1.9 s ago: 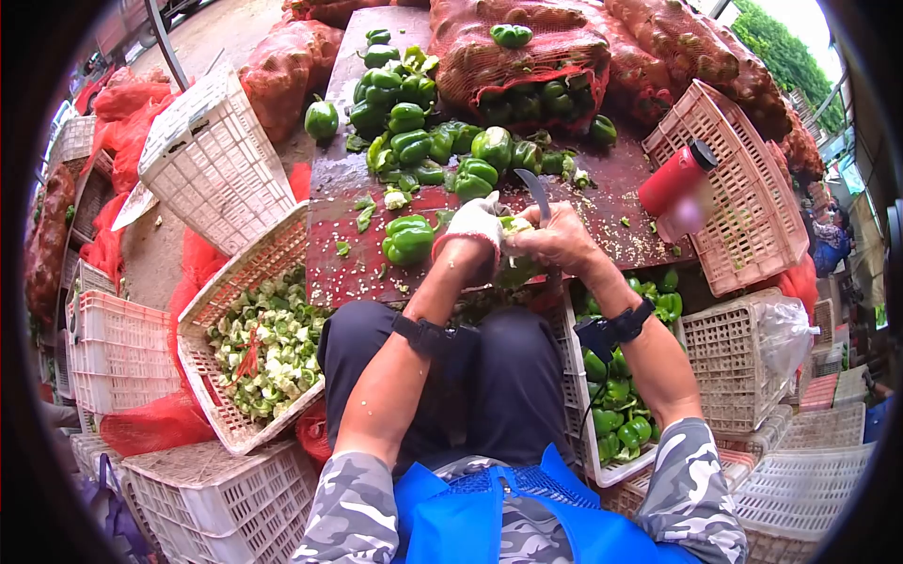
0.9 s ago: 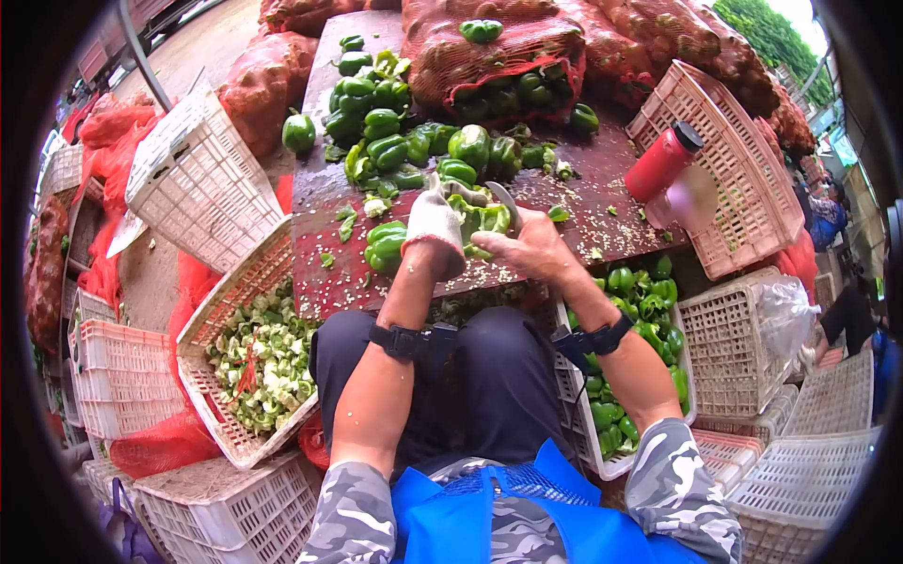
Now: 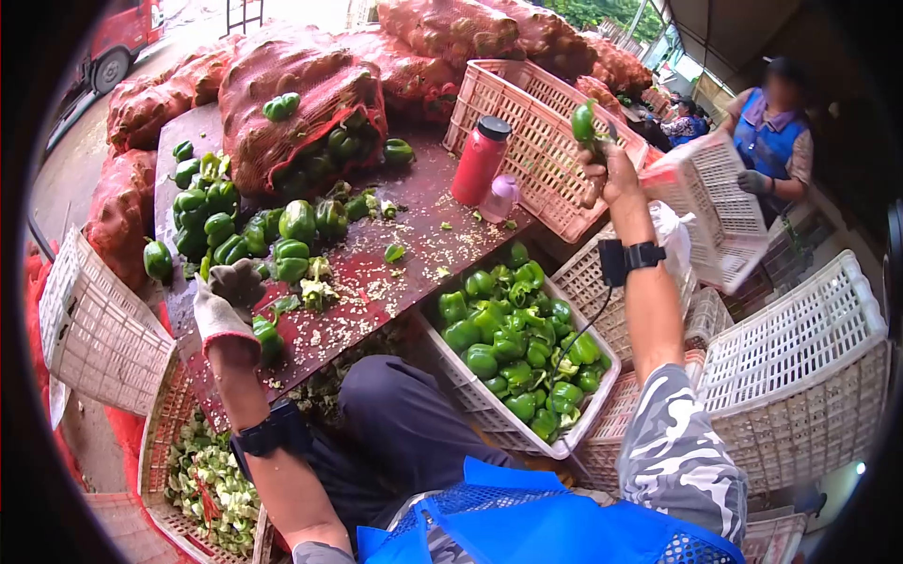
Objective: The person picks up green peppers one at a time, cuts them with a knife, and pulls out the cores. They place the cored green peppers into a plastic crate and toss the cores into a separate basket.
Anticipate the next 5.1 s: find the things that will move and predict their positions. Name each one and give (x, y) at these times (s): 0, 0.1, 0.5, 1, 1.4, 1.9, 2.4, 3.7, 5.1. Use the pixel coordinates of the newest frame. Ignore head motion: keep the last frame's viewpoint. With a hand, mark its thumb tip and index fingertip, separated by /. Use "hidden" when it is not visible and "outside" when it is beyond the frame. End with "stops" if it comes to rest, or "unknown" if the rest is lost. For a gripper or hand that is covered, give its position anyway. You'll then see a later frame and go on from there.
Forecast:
curved knife: (610, 135) (601, 154) (566, 228) (526, 303) (546, 283) (479, 325) (349, 260) (351, 238) (320, 273)
green bell pepper: (586, 124) (602, 144) (545, 266) (520, 314) (521, 313) (521, 313) (521, 313) (521, 313) hidden
green bell pepper: (264, 340) (264, 340) (264, 340) (264, 340) (261, 333) (261, 318) (322, 273) (335, 273) (330, 295)
left hand: (196, 271)/(225, 276) (199, 269)/(224, 278) (199, 267)/(220, 276) (179, 282)/(211, 287) (272, 312)/(266, 312) (247, 302)/(248, 287) (291, 253)/(304, 241) (319, 272)/(302, 242) (325, 307)/(323, 294)
right hand: (592, 138)/(579, 134) (603, 151)/(585, 146) (561, 257)/(564, 247) (515, 320)/(523, 298) (520, 301)/(521, 299) (462, 327)/(450, 338) (355, 280)/(359, 307) (331, 282)/(328, 254) (337, 298)/(316, 268)

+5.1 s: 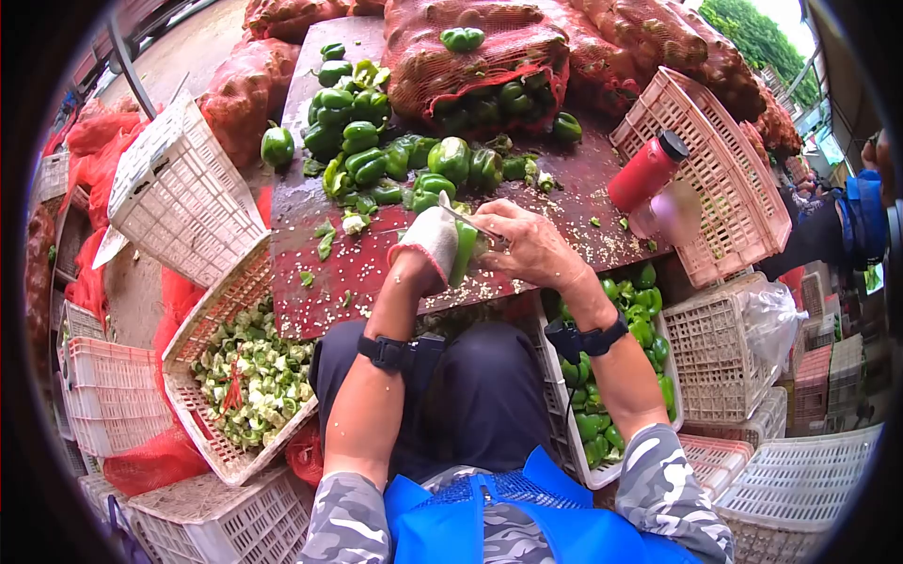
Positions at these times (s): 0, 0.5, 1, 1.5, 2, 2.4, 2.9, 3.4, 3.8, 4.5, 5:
curved knife: (474, 226) (463, 223) (474, 226) (486, 190) (501, 188) (535, 153) (524, 171) (512, 193) (538, 232) (625, 370) (651, 418)
green bell pepper: (461, 247) (459, 240) (457, 238) (460, 237) (454, 232) (436, 228) (445, 234) (458, 236) (500, 261) (663, 419) (637, 424)
left hand: (454, 258)/(456, 244) (462, 246)/(463, 235) (453, 246)/(452, 235) (454, 241)/(450, 236) (452, 227)/(450, 226) (404, 188)/(436, 190) (408, 182)/(462, 190) (433, 186)/(472, 198) (456, 192)/(489, 201) (397, 182)/(442, 190) (356, 178)/(412, 182)
right hand: (482, 258)/(471, 219) (478, 240)/(472, 211) (473, 239)/(469, 212) (473, 237)/(468, 215) (470, 224)/(466, 209) (517, 195)/(531, 168) (507, 244)/(528, 229) (481, 241)/(484, 220) (520, 274)/(510, 258) (659, 424)/(684, 407) (632, 426)/(653, 417)

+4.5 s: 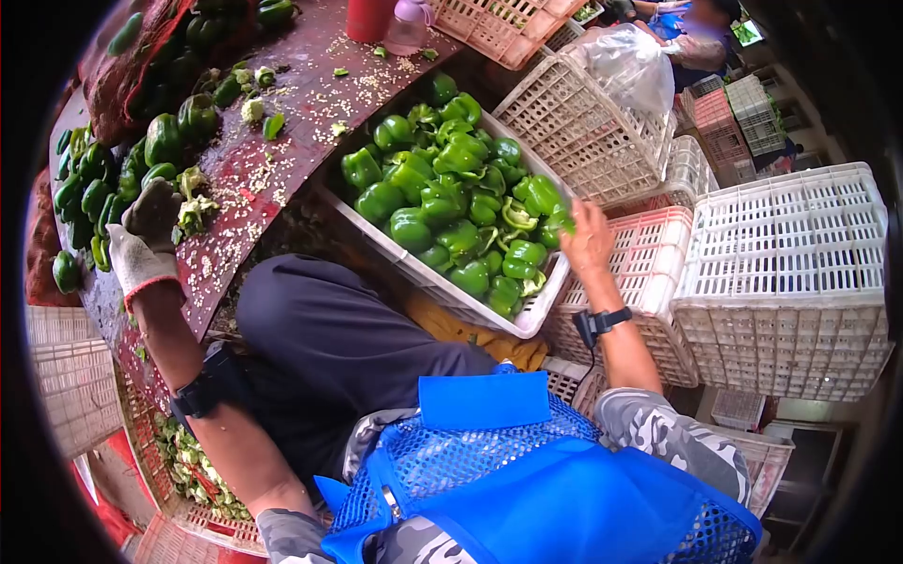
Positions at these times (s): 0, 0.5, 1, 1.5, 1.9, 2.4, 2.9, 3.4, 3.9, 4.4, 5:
curved knife: (462, 202) (545, 230) (384, 153) (174, 89) (134, 201) (154, 160) (188, 226) (159, 162) (155, 157) (203, 124) (151, 214)
green bell pepper: (559, 226) (533, 244) hidden hidden hidden hidden hidden hidden hidden hidden hidden
blemished dark green pepper: (199, 120) (199, 120) (199, 120) (190, 114) (147, 192) (173, 191) (161, 200) (163, 199) (179, 205) (135, 232) (172, 212)
left hand: (109, 222)/(151, 184) (90, 252)/(123, 206) (72, 300)/(87, 248) (74, 277)/(100, 236) (125, 188)/(144, 186) (140, 207)/(119, 194) (122, 209)/(136, 189) (102, 223)/(142, 183) (151, 205)/(153, 201) (96, 251)/(117, 211) (161, 219)/(145, 204)
right hand: (558, 233)/(576, 201) (528, 250)/(548, 227) (383, 154)/(393, 117) (190, 132)/(183, 93) (159, 204)/(111, 187) (153, 190)/(181, 215) (196, 228)/(225, 246) (151, 218)/(145, 170) (154, 218)/(138, 199) (175, 189)/(177, 167) (166, 223)/(144, 215)

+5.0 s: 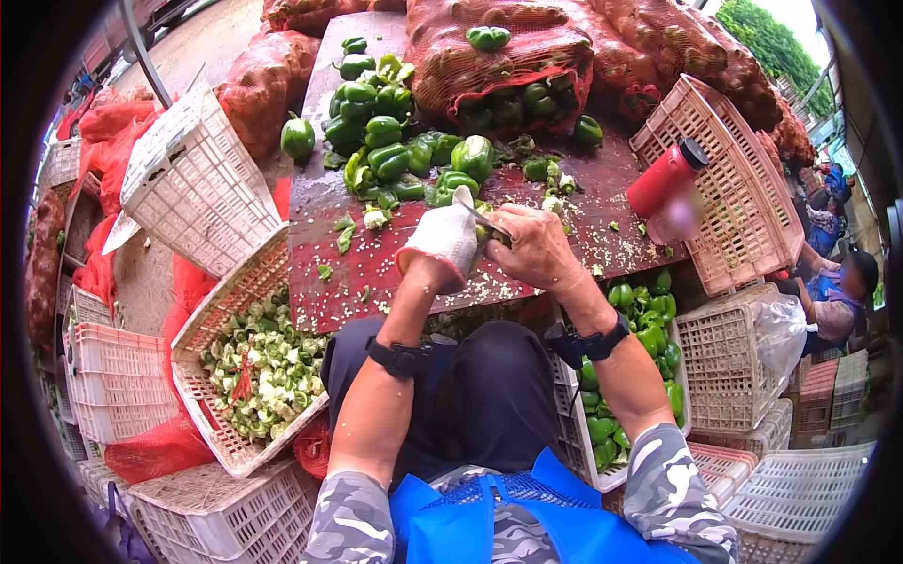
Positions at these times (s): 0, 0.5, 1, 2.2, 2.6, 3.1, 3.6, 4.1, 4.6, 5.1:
curved knife: (488, 226) (512, 223) hidden hidden (500, 124) (527, 143) (518, 186) (493, 239) (497, 234) (514, 232)
blemished dark green pepper: (480, 230) (483, 226) (478, 233) (809, 159) hidden hidden hidden hidden hidden hidden
pale-patched green pepper: (473, 158) (473, 158) (473, 158) (473, 158) (472, 157) (493, 168) (479, 214) (472, 221) (486, 221) (504, 225)
left hand: (469, 226)/(459, 199) (462, 214)/(446, 206) (453, 216)/(438, 207) (364, 179)/(416, 174) (354, 177)/(402, 174) (402, 175)/(419, 172) (469, 209)/(468, 174) (453, 205)/(452, 178) (471, 209)/(461, 180) (484, 223)/(487, 193)
right hand: (495, 243)/(481, 219) (492, 232)/(492, 217) (509, 215)/(514, 202) (805, 152)/(807, 174) (480, 150)/(505, 135) (500, 162)/(497, 157) (491, 214)/(488, 195) (493, 252)/(499, 244) (509, 242)/(512, 237) (506, 232)/(508, 229)

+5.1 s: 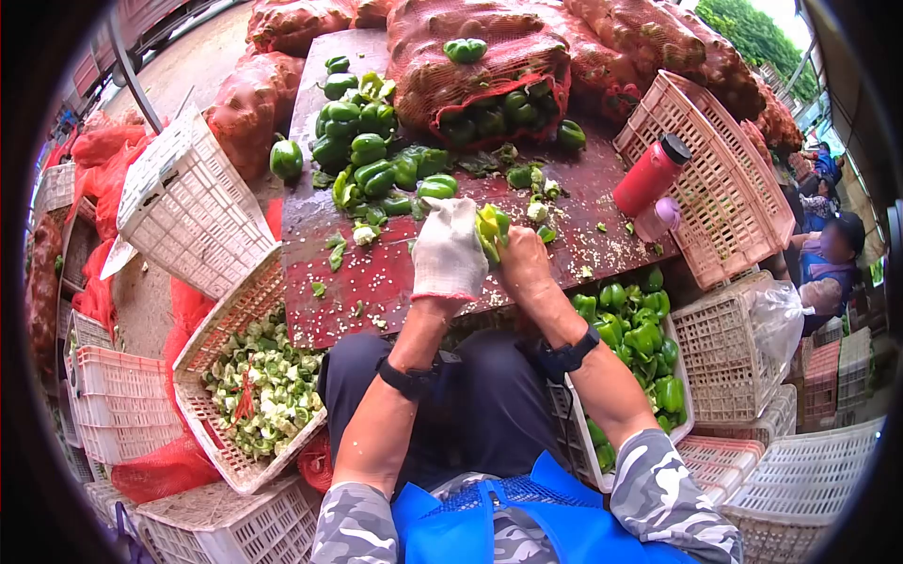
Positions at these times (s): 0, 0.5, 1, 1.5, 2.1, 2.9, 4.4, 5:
curved knife: (499, 240) (527, 212) (524, 216) (492, 216) (510, 226) (521, 221) hidden (508, 209)
pale-patched green pepper: (488, 234) (478, 243) (479, 246) (460, 237) (475, 266) (472, 264) (439, 247) (459, 242)
left hand: (467, 233)/(468, 204) (460, 228)/(464, 208) (429, 212)/(451, 212) (442, 217)/(435, 198) (464, 224)/(465, 210) (436, 214)/(459, 224) (426, 228)/(424, 228) (431, 220)/(445, 212)
right hand: (491, 241)/(494, 237) (522, 235)/(527, 242) (496, 245)/(488, 225) (460, 248)/(473, 198) (476, 251)/(473, 230) (486, 246)/(482, 230) (488, 209)/(488, 185) (473, 241)/(466, 238)

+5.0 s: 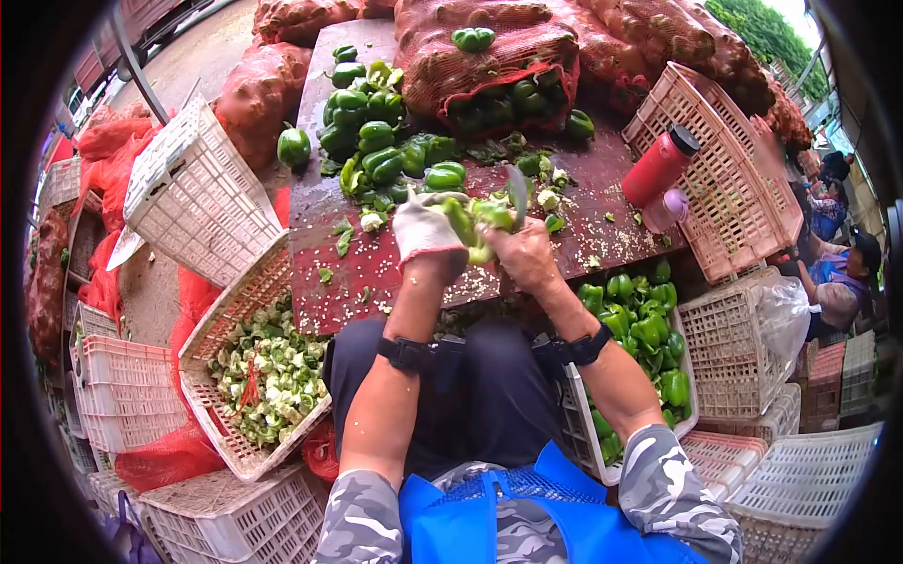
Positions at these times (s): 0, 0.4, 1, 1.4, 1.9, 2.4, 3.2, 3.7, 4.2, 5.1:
curved knife: (518, 196) (555, 207) (551, 219) (664, 289) hidden hidden (584, 264) (548, 200) (532, 227) hidden
pale-patched green pepper: (468, 227) (388, 204) (516, 246) (626, 309) (670, 389) (668, 387) hidden hidden hidden hidden
green bell pepper: (444, 178) (444, 178) (444, 178) (444, 178) (444, 178) (444, 178) (451, 176) (493, 212) (492, 228) (456, 204)
left hand: (440, 206)/(454, 198) (360, 175)/(393, 174) (462, 185)/(508, 192) (480, 192)/(524, 202) (451, 192)/(499, 206) (342, 181)/(384, 174) (455, 174)/(460, 171) (455, 178)/(475, 170) (442, 185)/(486, 195) (405, 178)/(452, 170)
right hand: (482, 228)/(475, 225) (511, 223)/(505, 214) (514, 250)/(508, 228) (632, 314)/(624, 285) (664, 395)/(685, 378) (647, 395)/(668, 375) (559, 278)/(562, 259) (506, 239)/(513, 188) (506, 250)/(518, 202) (504, 269)/(503, 273)

